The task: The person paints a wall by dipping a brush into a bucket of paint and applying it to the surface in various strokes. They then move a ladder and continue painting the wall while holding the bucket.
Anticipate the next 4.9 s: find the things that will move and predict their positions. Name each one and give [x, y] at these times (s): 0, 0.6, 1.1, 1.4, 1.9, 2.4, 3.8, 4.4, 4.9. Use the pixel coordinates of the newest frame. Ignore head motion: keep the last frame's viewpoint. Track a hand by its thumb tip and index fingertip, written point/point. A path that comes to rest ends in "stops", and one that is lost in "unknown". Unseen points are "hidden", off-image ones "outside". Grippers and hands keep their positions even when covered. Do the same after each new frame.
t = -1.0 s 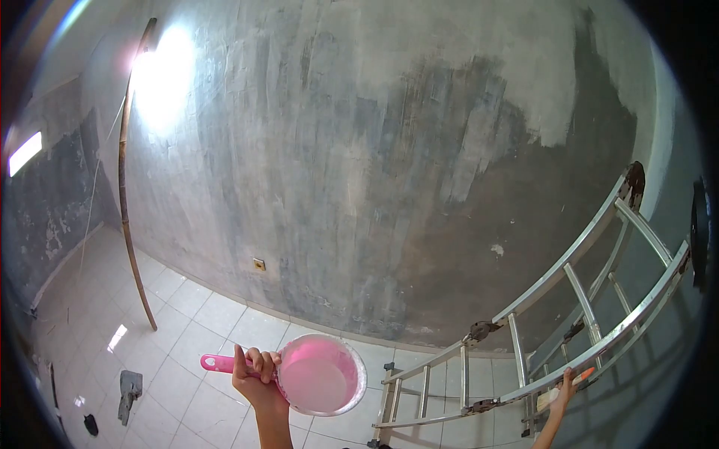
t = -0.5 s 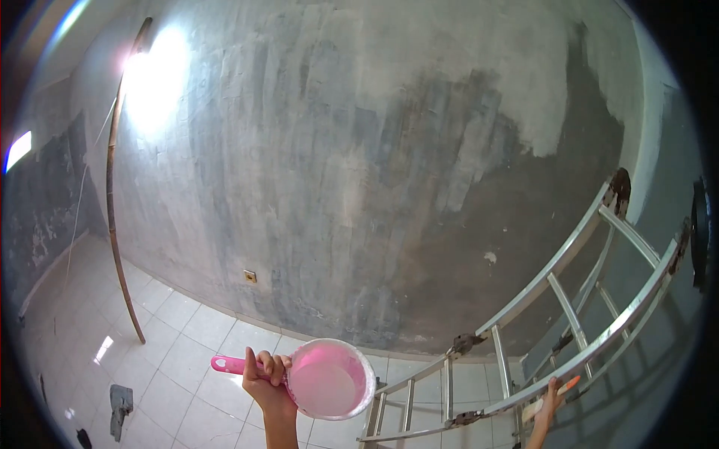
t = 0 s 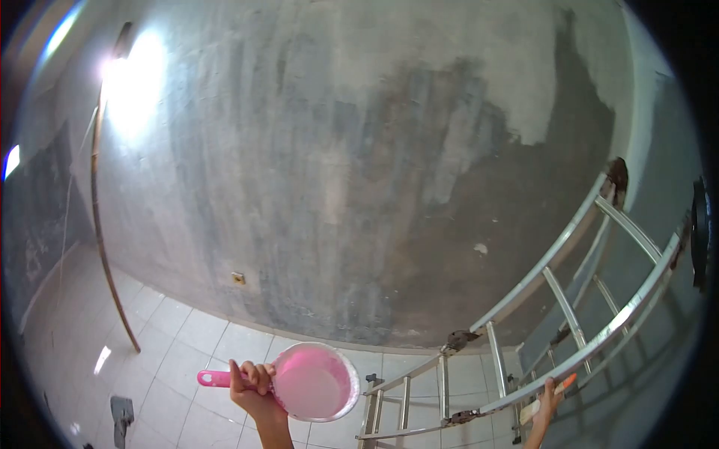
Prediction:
pink plastic paint scoop: [311, 382] [346, 372] [320, 287] [339, 283] [327, 295] [332, 343] [308, 251] [315, 230] [346, 209]
paintbrush with orange-tipped handle: [544, 401] [544, 401] [530, 407] [525, 403] [520, 397] [523, 392] [415, 279] [325, 227] [354, 203]
left hand: [225, 363]/[253, 385] [258, 334]/[282, 362] [263, 252]/[274, 268] [285, 246]/[294, 262] [268, 260]/[279, 278] [254, 297]/[269, 321] [268, 226]/[275, 240] [283, 213]/[290, 224] [312, 196]/[321, 205]
right hand: [550, 381]/[556, 378] [545, 384]/[553, 381] [532, 388]/[543, 388] [529, 382]/[539, 386] [508, 379]/[531, 379] [507, 379]/[528, 377] [417, 277]/[425, 275] [324, 230]/[322, 227] [350, 206]/[348, 203]

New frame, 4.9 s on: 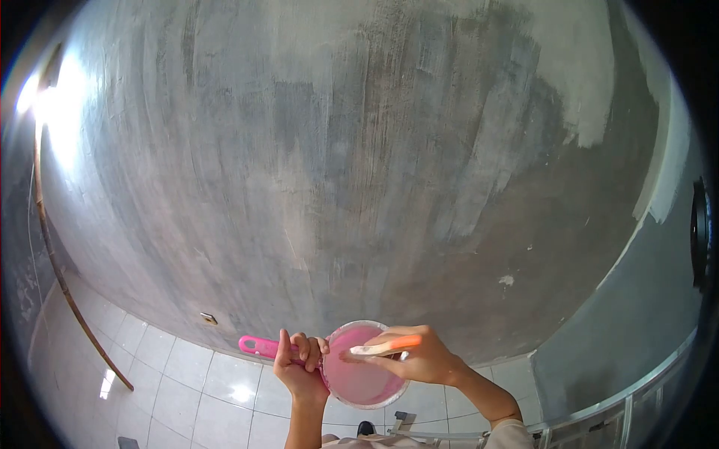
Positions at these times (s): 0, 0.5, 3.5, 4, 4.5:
pink plastic paint scoop: [362, 364] [332, 345] [349, 343] [338, 344] [333, 338]
paintbrush with orange-tipped handle: [380, 349] [371, 373] [378, 369] [382, 369] [427, 241]
left hand: [275, 331]/[300, 359] [246, 317]/[269, 340] [264, 320]/[278, 345] [260, 323]/[279, 341] [257, 317]/[276, 333]
right hand: [371, 361]/[365, 350] [370, 385]/[359, 370] [387, 388]/[376, 387] [383, 377]/[374, 370] [424, 242]/[420, 240]

